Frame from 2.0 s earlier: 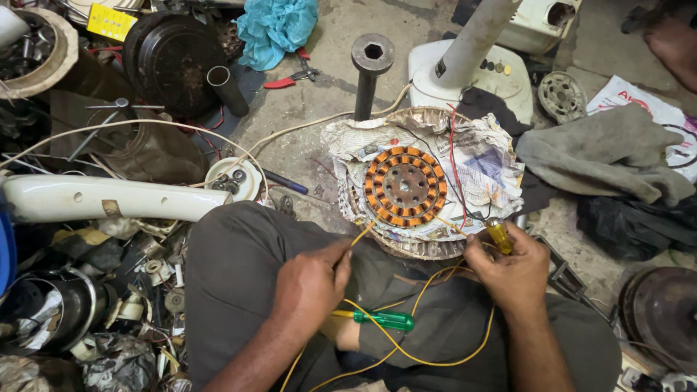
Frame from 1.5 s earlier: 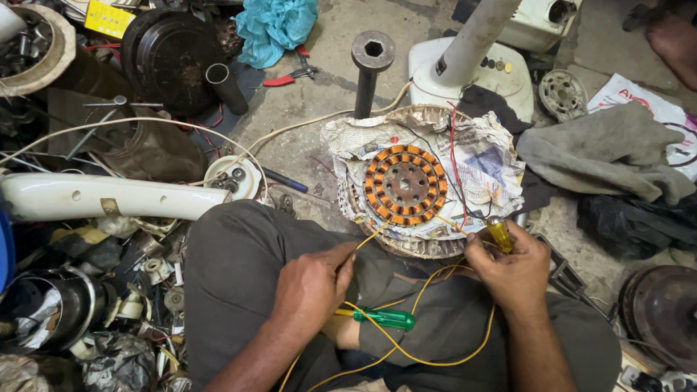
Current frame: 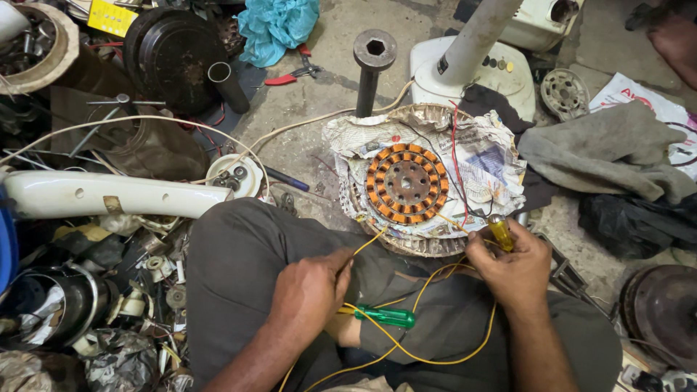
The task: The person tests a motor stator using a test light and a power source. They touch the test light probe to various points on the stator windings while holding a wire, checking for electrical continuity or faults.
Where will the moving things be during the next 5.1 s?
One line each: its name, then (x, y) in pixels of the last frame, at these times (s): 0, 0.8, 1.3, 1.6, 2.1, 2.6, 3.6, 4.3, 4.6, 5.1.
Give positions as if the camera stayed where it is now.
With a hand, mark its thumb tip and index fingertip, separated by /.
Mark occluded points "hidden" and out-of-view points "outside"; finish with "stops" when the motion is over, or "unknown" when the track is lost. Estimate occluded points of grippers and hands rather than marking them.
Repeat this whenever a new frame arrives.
yellow-handled tester screwdriver: (501, 232) (496, 239) (478, 242) (481, 232) (485, 229) (484, 228) (483, 217) (491, 208) (485, 209) (555, 215)
yellow test lead wire: (363, 247) (363, 250) (365, 251) (364, 252) (364, 253) (359, 246) (362, 251) (364, 251) (364, 251) (350, 235)
yellow test lead wire: (489, 330) (491, 330) (501, 327) (504, 326) (507, 326) (508, 329) (519, 323) (523, 316) (523, 316) (504, 327)
left hand: (349, 267)/(350, 256) (351, 269)/(351, 257) (354, 270)/(354, 259) (354, 270)/(354, 258) (352, 273)/(353, 262) (350, 269)/(352, 254) (351, 269)/(352, 257) (353, 270)/(354, 258) (353, 270)/(353, 259) (347, 251)/(348, 248)
right hand: (473, 235)/(477, 235) (474, 239)/(485, 246) (468, 246)/(483, 237) (472, 240)/(488, 233) (475, 239)/(490, 232) (473, 240)/(487, 232) (478, 231)/(487, 220) (480, 225)/(483, 210) (477, 225)/(482, 209) (513, 211)/(523, 210)

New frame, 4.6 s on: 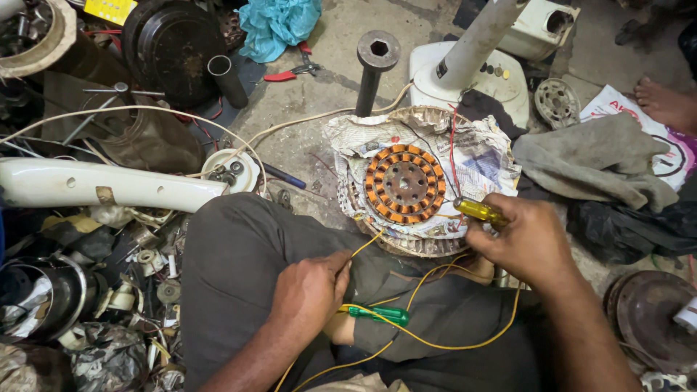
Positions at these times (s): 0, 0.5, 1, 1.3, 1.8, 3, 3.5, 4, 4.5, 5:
yellow-handled tester screwdriver: (479, 211) (547, 220) (398, 266) (514, 202) (481, 202) (480, 207) (482, 207) (480, 208) (478, 205) (473, 204)
yellow test lead wire: (359, 249) (346, 233) (365, 242) (285, 196) (232, 187) (239, 196) stops
yellow test lead wire: (513, 317) (495, 328) (360, 316) (309, 296) (241, 283) (246, 291) stops
left hand: (348, 268)/(348, 257) (342, 249)/(343, 246) (358, 254)/(369, 257) (281, 208)/(291, 215) (224, 199)/(238, 207) (236, 206)/(247, 212) stops
right hand: (470, 227)/(476, 212) (507, 214)/(516, 214) (377, 267)/(378, 261) (506, 196)/(470, 203) (435, 217)/(439, 213) (431, 222)/(437, 220) (432, 220)/(436, 219) (428, 222)/(435, 221) (430, 217)/(435, 218) (425, 218)/(429, 219)

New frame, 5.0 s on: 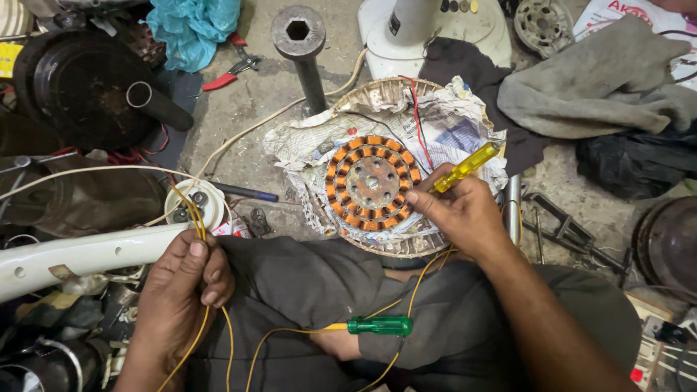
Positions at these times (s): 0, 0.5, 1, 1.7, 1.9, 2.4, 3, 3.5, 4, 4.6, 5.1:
yellow-handled tester screwdriver: (462, 170) (466, 169) (497, 201) (556, 220) (537, 227) (524, 233) (485, 230) (467, 234) (469, 231) (470, 231) (475, 230)
yellow test lead wire: (199, 230) (199, 231) (231, 249) (316, 233) (333, 239) (342, 245) (342, 247) (344, 250) (340, 245) stops
yellow test lead wire: (231, 333) (231, 334) (254, 339) (514, 351) (514, 352) (511, 355) (500, 345) (515, 349) stops
left hand: (197, 243)/(211, 247) (199, 246)/(211, 248) (223, 243)/(240, 241) (306, 253)/(303, 241) (321, 259)/(318, 252) (329, 266)/(324, 264) (328, 268)/(324, 264) (330, 272)/(325, 270) (329, 266)/(326, 257) (329, 262)/(326, 250) (328, 262)/(325, 250)
right hand: (412, 197)/(418, 196) (415, 195)/(421, 194) (443, 211)/(439, 208) (510, 223)/(507, 219) (495, 228)/(501, 228) (483, 233)/(489, 230) (468, 232)/(478, 230) (462, 241)/(469, 221) (465, 239)/(472, 219) stops

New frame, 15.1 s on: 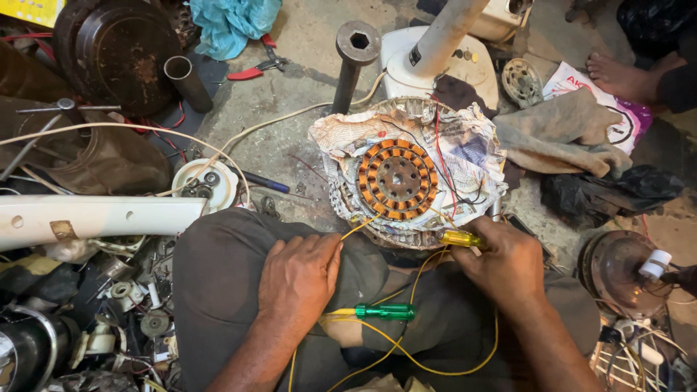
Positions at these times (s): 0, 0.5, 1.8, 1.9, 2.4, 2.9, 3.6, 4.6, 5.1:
yellow-handled tester screwdriver: (461, 238) (462, 240) (462, 243) (463, 238) (461, 240) (459, 243) (461, 241) (401, 246) (594, 307)
yellow test lead wire: (351, 232) (350, 233) (351, 232) (351, 231) (350, 232) (350, 231) (350, 233) (343, 215) hidden
yellow test lead wire: (497, 340) (495, 340) (495, 341) (495, 339) (495, 339) (496, 341) (495, 340) (394, 366) hidden
left hand: (338, 251)/(336, 241) (337, 251)/(335, 241) (338, 252)/(336, 241) (339, 251)/(336, 243) (338, 250)/(334, 242) (338, 250)/(336, 240) (339, 250)/(335, 242) (335, 235)/(355, 225) unknown
right hand: (456, 243)/(464, 230) (457, 247)/(464, 230) (456, 246)/(466, 232) (457, 243)/(467, 229) (456, 246)/(464, 230) (456, 249)/(463, 231) (456, 248)/(464, 229) (396, 253)/(394, 238) (568, 314)/(593, 317)

